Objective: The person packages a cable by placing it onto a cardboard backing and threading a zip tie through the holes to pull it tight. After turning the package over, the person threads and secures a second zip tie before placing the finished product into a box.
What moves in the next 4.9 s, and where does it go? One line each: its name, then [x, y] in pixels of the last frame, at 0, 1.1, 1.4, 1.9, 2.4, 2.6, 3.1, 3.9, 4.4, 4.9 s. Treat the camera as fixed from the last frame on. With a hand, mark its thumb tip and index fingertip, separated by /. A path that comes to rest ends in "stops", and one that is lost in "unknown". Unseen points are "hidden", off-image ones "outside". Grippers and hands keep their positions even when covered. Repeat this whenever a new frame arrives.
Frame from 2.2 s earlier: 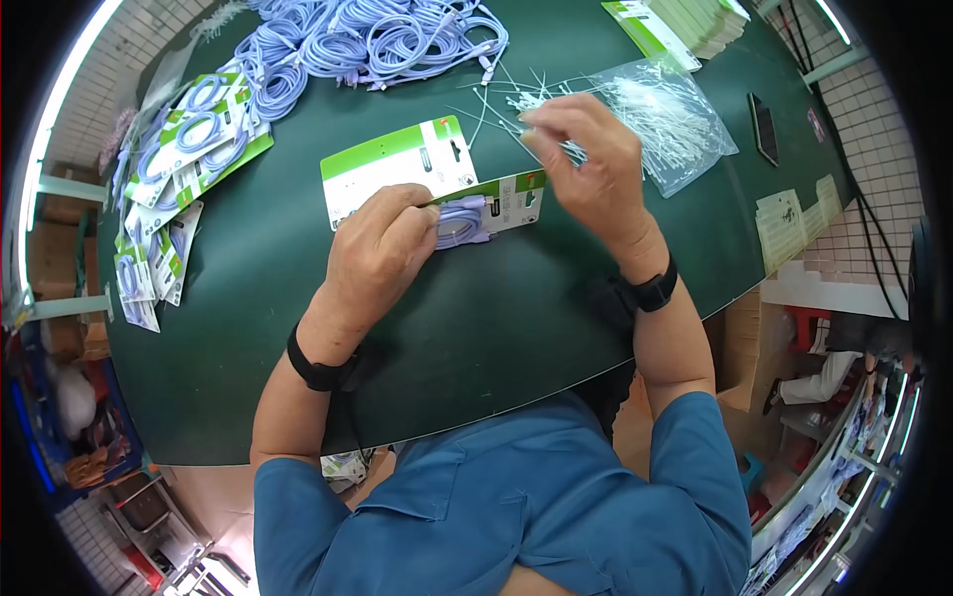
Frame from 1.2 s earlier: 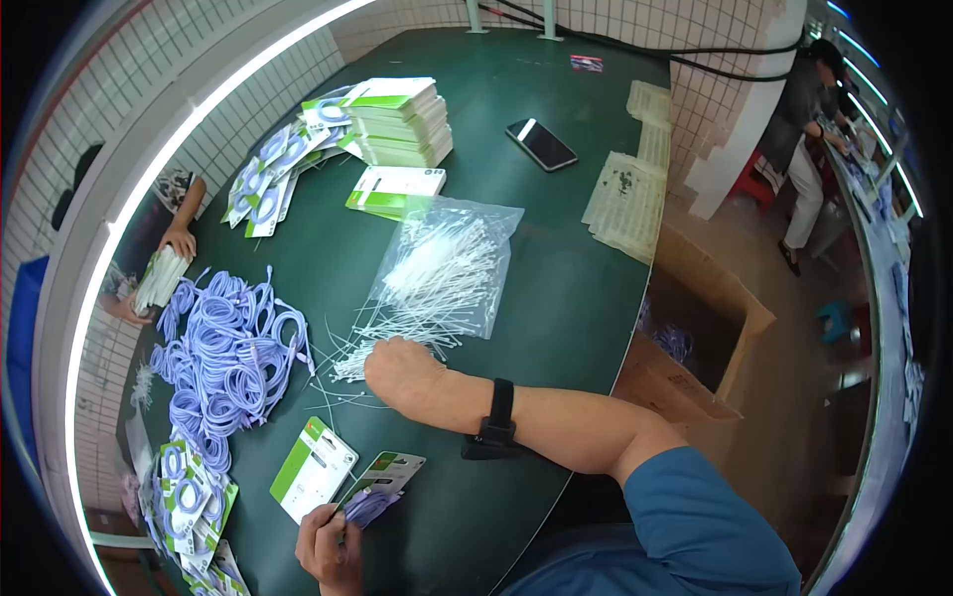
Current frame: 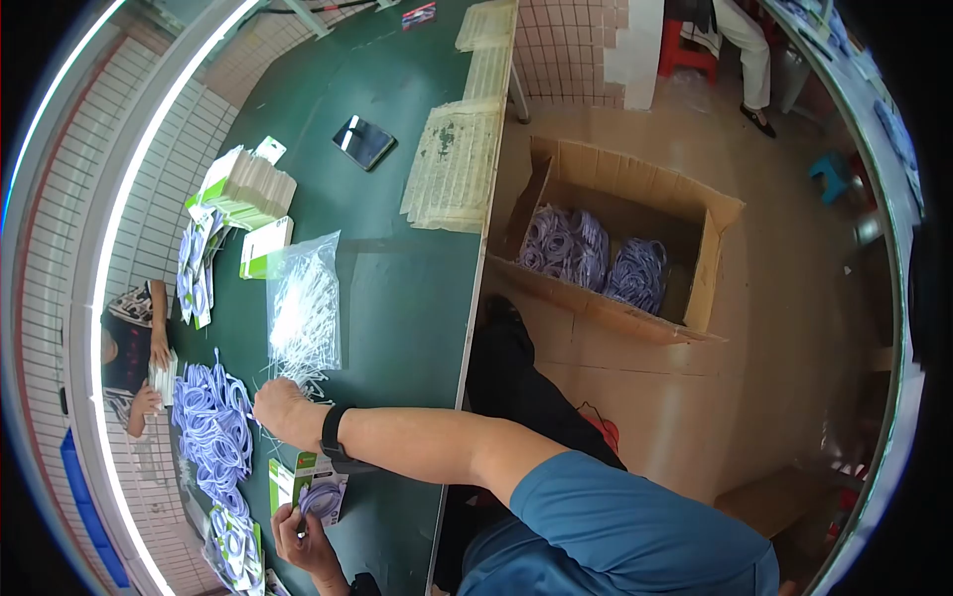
green and white card with coiled purple cable: [319, 489] [304, 510] [302, 510] [300, 509] [299, 509] [299, 509] [301, 508] [299, 514] [301, 520] [308, 518]
white zip tie: hidden [268, 443] [271, 457] [274, 480] [280, 483] [281, 485] [291, 505] [307, 512] [273, 508] [283, 508]
right hand: [281, 418]/[276, 416] [257, 438]/[263, 437] [260, 453]/[266, 452] [268, 483]/[274, 478] [280, 489]/[286, 486] [282, 491]/[288, 487] [276, 498]/[288, 501] [283, 499]/[286, 495] [290, 511]/[271, 509] [297, 509]/[279, 508]

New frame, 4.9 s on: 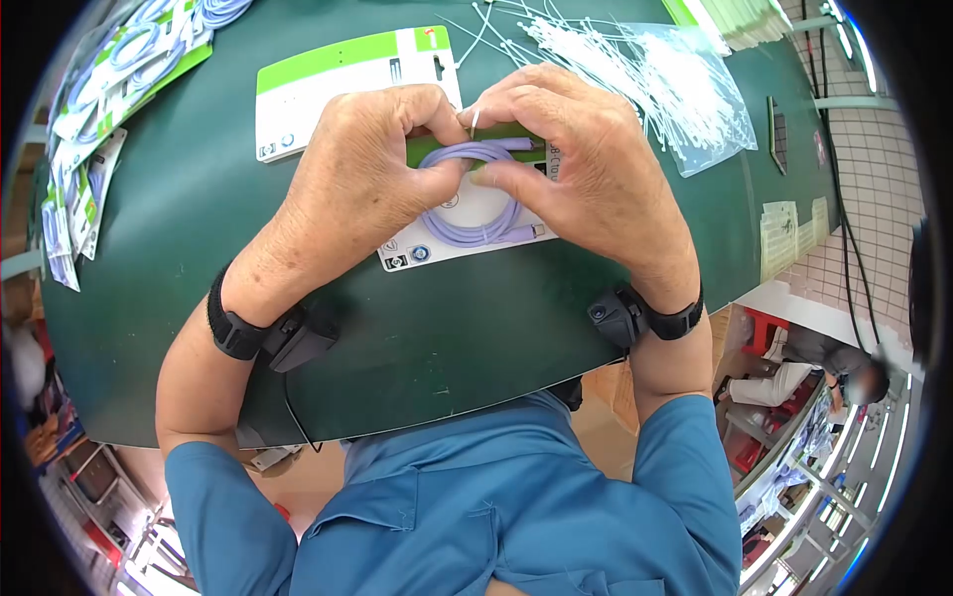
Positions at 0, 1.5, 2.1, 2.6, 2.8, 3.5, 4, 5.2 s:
green and white card with coiled purple cable: [484, 198] [490, 221] [489, 217] [485, 209] [479, 197] [473, 179] [470, 176] [493, 188]
white zip tie: [474, 125] [488, 122] [487, 107] [474, 161] [488, 193] [480, 148] [481, 148] [464, 143]
left hand: [447, 166]/[449, 146] [453, 182]/[463, 168] [456, 178]/[463, 162] [454, 173]/[463, 157] [444, 157]/[460, 141] [433, 144]/[454, 128] [433, 140]/[456, 124] [444, 155]/[452, 136]
right hand: [490, 163]/[480, 119] [493, 96]/[506, 90] [478, 127]/[475, 102] [490, 185]/[462, 156] [493, 194]/[464, 168] [499, 156]/[503, 146] [496, 159]/[523, 158] [486, 190]/[514, 189]

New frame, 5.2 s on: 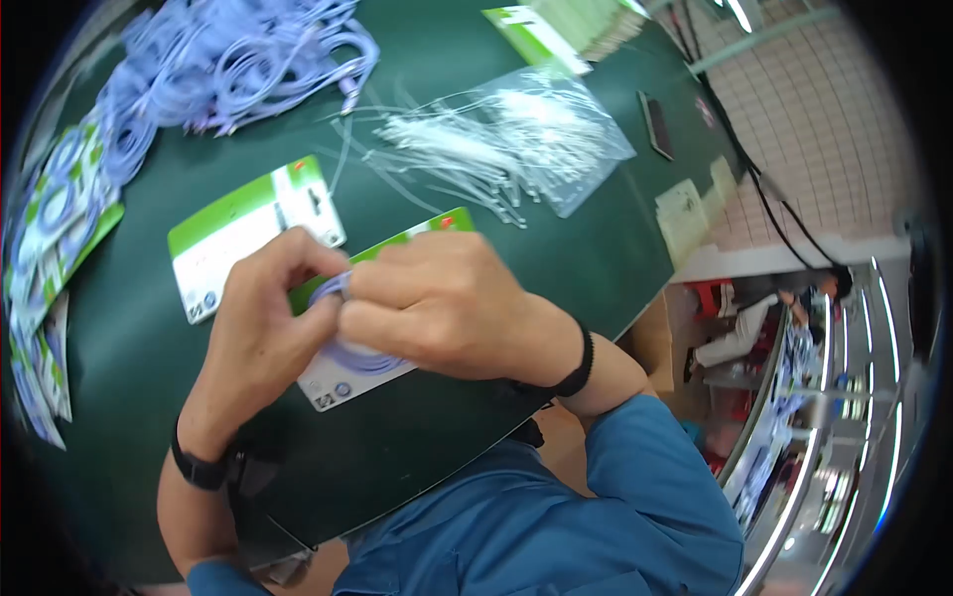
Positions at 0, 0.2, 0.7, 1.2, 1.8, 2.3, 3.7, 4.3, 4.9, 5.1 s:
green and white card with coiled purple cable: [380, 313] [381, 310] [391, 300] [385, 298] [399, 327] [398, 343] [329, 212] [326, 216] [311, 250] [312, 254]
white zip tie: [341, 294] [326, 294] [289, 294] [309, 277] [363, 295] [371, 315] [277, 244] hidden hidden hidden
left hand: [333, 298]/[335, 279] [335, 300]/[340, 282] [312, 292]/[311, 272] [302, 291]/[314, 259] [323, 322]/[343, 292] [353, 347]/[382, 303] [278, 231]/[264, 186] [282, 242]/[250, 181] [318, 247]/[315, 206] [313, 249]/[312, 213]
right hand: [371, 324]/[389, 322] [373, 310]/[387, 308] [385, 251]/[374, 211] [404, 328]/[347, 242] [372, 300]/[372, 273] [378, 245]/[375, 242] [369, 239]/[339, 203] [348, 243]/[325, 211] [340, 257]/[313, 226] [336, 269]/[317, 239]

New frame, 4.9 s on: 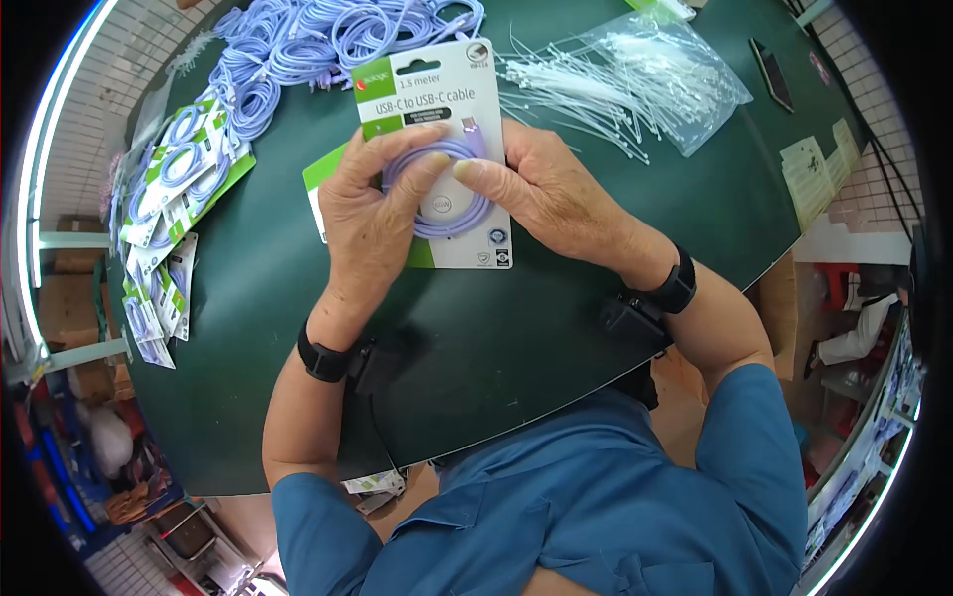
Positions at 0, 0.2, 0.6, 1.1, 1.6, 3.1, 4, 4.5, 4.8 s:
green and white card with coiled purple cable: [436, 164] [437, 167] [476, 127] [471, 116] [415, 90] [438, 180] [443, 184] [306, 116] [300, 112]
white zip tie: hidden hidden hidden hidden hidden hidden hidden [530, 129] [507, 141]
left hand: [443, 163]/[439, 127] [439, 163]/[436, 133] [468, 195]/[461, 154] [480, 196]/[457, 142] [379, 139]/[313, 92] [419, 151]/[412, 133] [413, 159]/[411, 134] [264, 131]/[272, 103] [266, 128]/[276, 107]
right hand: [461, 164]/[438, 145] [459, 176]/[443, 158] [507, 102]/[481, 100] [510, 93]/[476, 90] [515, 100]/[506, 55] [460, 166]/[470, 167] [461, 182]/[464, 167] [555, 131]/[560, 120] [517, 146]/[534, 140]

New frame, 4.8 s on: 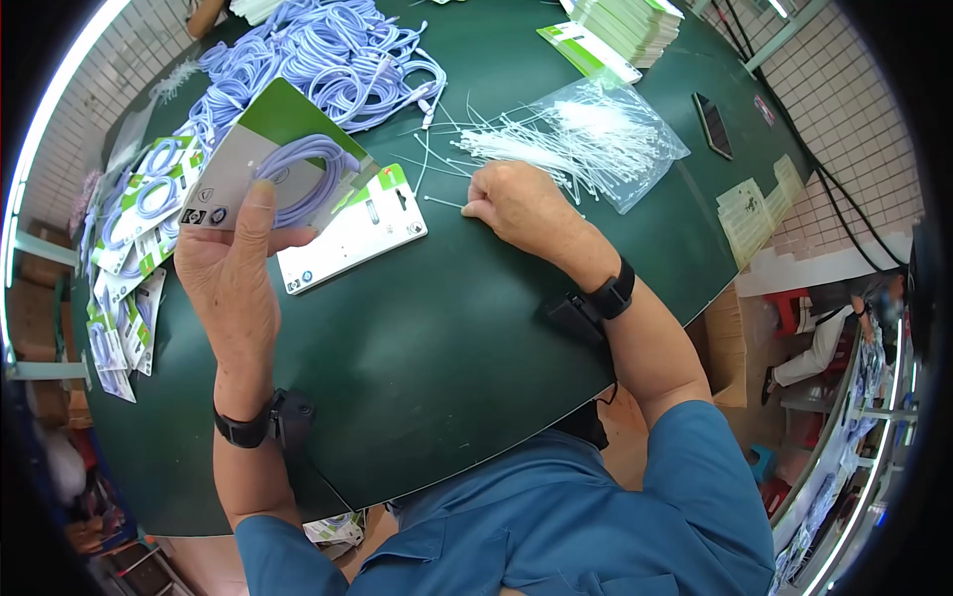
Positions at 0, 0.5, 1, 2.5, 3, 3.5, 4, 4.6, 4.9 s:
green and white card with coiled purple cable: [286, 171] [327, 184] [366, 197] hidden [357, 210] [393, 260] [465, 307] [415, 277] [410, 274]
white zip tie: [459, 206] [474, 167] [477, 182] [468, 252] [450, 255] [490, 275] [477, 268] [412, 258] [414, 254]
left hand: [258, 184]/[264, 163] [307, 200]/[306, 170] [383, 236]/[367, 197] unknown
right hand: [468, 210]/[483, 204] [477, 178]/[483, 178] [473, 172]/[470, 180] [449, 263]/[453, 243] [437, 262]/[438, 246] [476, 300]/[468, 280] [480, 268]/[465, 243] [427, 258]/[399, 267] [424, 239]/[414, 246]

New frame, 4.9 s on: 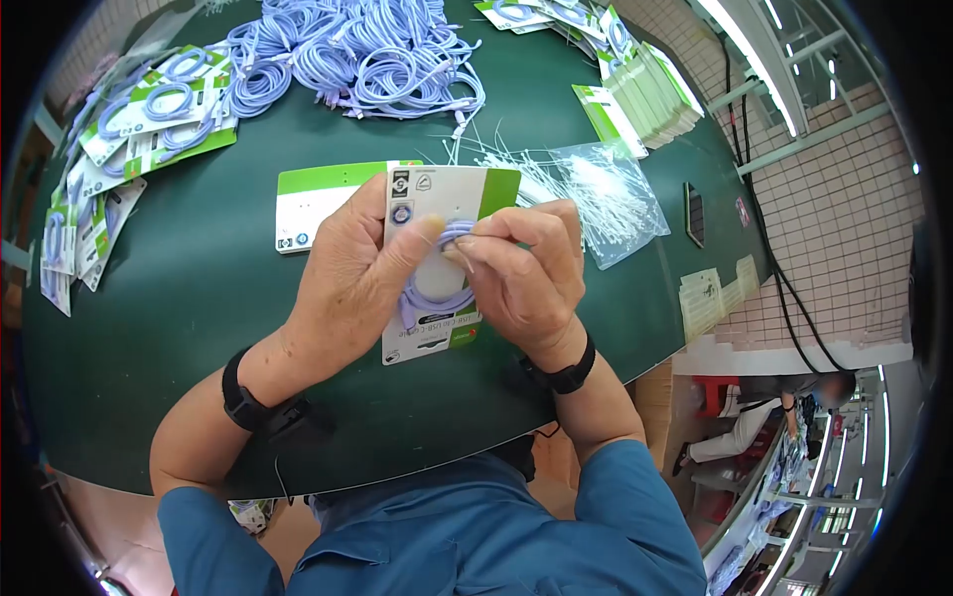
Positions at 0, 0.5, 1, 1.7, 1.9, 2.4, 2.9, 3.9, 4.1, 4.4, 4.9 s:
green and white card with coiled purple cable: [444, 265] [442, 250] [435, 242] [435, 244] [432, 248] [446, 277] [441, 279] stops
white zip tie: [454, 247] [456, 255] [452, 256] [457, 265] [444, 266] [466, 240] [461, 249] [456, 257] stops
left hand: [428, 215]/[440, 200] [436, 223]/[440, 190] [422, 211]/[421, 177] [424, 221]/[423, 181] [421, 221]/[421, 183] [444, 247]/[440, 208] [441, 248]/[438, 213] [438, 241]/[433, 207] stops
right hand: [462, 237]/[465, 240] [466, 275]/[473, 265] [446, 294]/[470, 291] [446, 298]/[479, 296] [440, 286]/[465, 282] [476, 236]/[485, 222] [469, 235]/[472, 222] [465, 254]/[463, 243] [466, 254]/[463, 247] [464, 256]/[461, 250] [465, 246]/[463, 239]

